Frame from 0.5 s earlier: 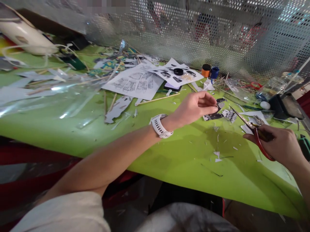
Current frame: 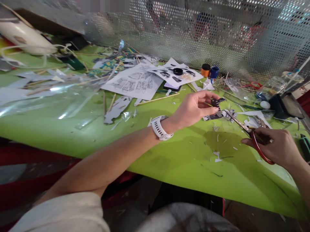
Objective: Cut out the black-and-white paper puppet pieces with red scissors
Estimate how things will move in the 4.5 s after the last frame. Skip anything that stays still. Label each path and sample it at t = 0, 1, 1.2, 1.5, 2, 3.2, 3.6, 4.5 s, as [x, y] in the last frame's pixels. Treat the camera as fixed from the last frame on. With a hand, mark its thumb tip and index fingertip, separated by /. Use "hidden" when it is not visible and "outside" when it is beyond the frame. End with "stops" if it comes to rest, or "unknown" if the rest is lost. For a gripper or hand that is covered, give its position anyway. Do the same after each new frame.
left hand: [217, 111]/[220, 101] [221, 111]/[214, 107] [221, 110]/[213, 107] [221, 110]/[212, 106] [221, 111]/[212, 106] [222, 110]/[214, 105] [223, 113]/[215, 107] [223, 114]/[216, 109]
right hand: [241, 141]/[254, 142] [240, 143]/[256, 148] [241, 144]/[255, 148] [240, 144]/[256, 148] stops

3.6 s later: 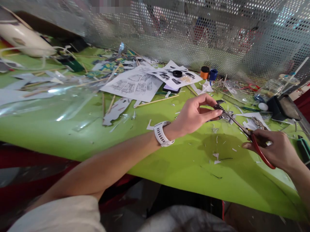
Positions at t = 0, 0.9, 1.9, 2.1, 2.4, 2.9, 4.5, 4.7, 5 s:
right hand: [241, 144]/[255, 147] [239, 144]/[256, 148] [240, 145]/[254, 148] [240, 144]/[256, 149] [239, 143]/[256, 149] [243, 145]/[249, 149] unknown

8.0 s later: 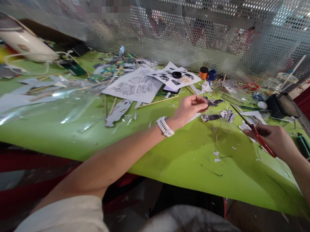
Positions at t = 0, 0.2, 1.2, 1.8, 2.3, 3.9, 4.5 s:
red-handled scissors: [253, 128] [254, 127] [252, 126] [249, 126] [250, 126] [262, 121] [255, 123]
small black paper puppet piece: [207, 102] [206, 101] [197, 99] [198, 100] hidden [202, 101] [202, 101]
left hand: [208, 106]/[205, 104] [205, 107]/[203, 102] [197, 100]/[196, 98] [197, 102]/[199, 100] [212, 113]/[210, 108] [201, 114]/[190, 116] unknown
right hand: [241, 130]/[250, 139] [242, 127]/[255, 138] [241, 127]/[256, 137] [238, 127]/[255, 138] [239, 124]/[256, 136] [252, 116]/[253, 126] [245, 122]/[249, 130]

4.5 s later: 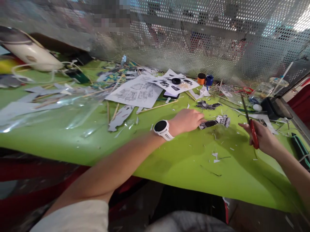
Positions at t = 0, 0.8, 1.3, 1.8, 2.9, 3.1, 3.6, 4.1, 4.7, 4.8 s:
red-handled scissors: [251, 124] [243, 127] [243, 126] [243, 126] [240, 129] stops
smartphone: [171, 95] [171, 95] [173, 93] [174, 92] [178, 101] [179, 114] [184, 114] stops
right hand: [242, 124]/[246, 131] [235, 127]/[242, 133] [234, 127]/[242, 134] [235, 128]/[242, 134] [235, 133]/[241, 135] stops

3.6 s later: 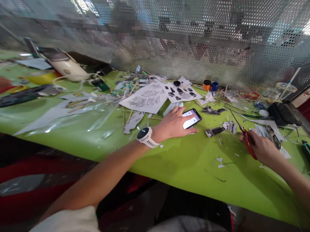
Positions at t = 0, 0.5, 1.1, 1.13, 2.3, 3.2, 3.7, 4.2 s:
red-handled scissors: [245, 133] [245, 134] [245, 134] [245, 134] [243, 134] [250, 129] [254, 127] [261, 125]
smartphone: [190, 119] [191, 119] [191, 119] [191, 119] [173, 104] [177, 95] [173, 98] [173, 98]
left hand: [196, 130]/[193, 116] [196, 136]/[192, 117] [195, 136]/[193, 112] [195, 136]/[193, 112] [177, 109]/[162, 98] [180, 104]/[171, 92] [223, 131]/[212, 117] [215, 132]/[210, 128]

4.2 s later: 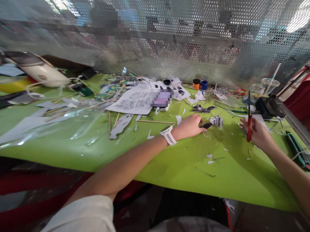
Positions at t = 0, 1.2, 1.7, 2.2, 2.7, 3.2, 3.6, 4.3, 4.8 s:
red-handled scissors: [249, 120] [236, 127] [234, 127] [244, 121] [234, 121] [243, 117] [247, 115] [253, 116] [242, 121]
long black-and-white paper puppet piece: [212, 123] [211, 124] [214, 126] [216, 129] [217, 129] [210, 115] [212, 116] [212, 129] [214, 131]
left hand: [206, 130]/[202, 126] [207, 132]/[201, 127] [206, 130]/[207, 125] [212, 131]/[212, 121] [214, 132]/[214, 123] [206, 116]/[207, 111] [219, 126]/[217, 119] [220, 131]/[218, 131] [214, 120]/[212, 121]
right hand: [239, 119]/[241, 125] [231, 126]/[227, 132] [224, 128]/[232, 135] [233, 121]/[239, 124] [223, 131]/[231, 125] [228, 128]/[235, 123] [229, 131]/[236, 124] [231, 125]/[238, 125] [225, 132]/[232, 128]

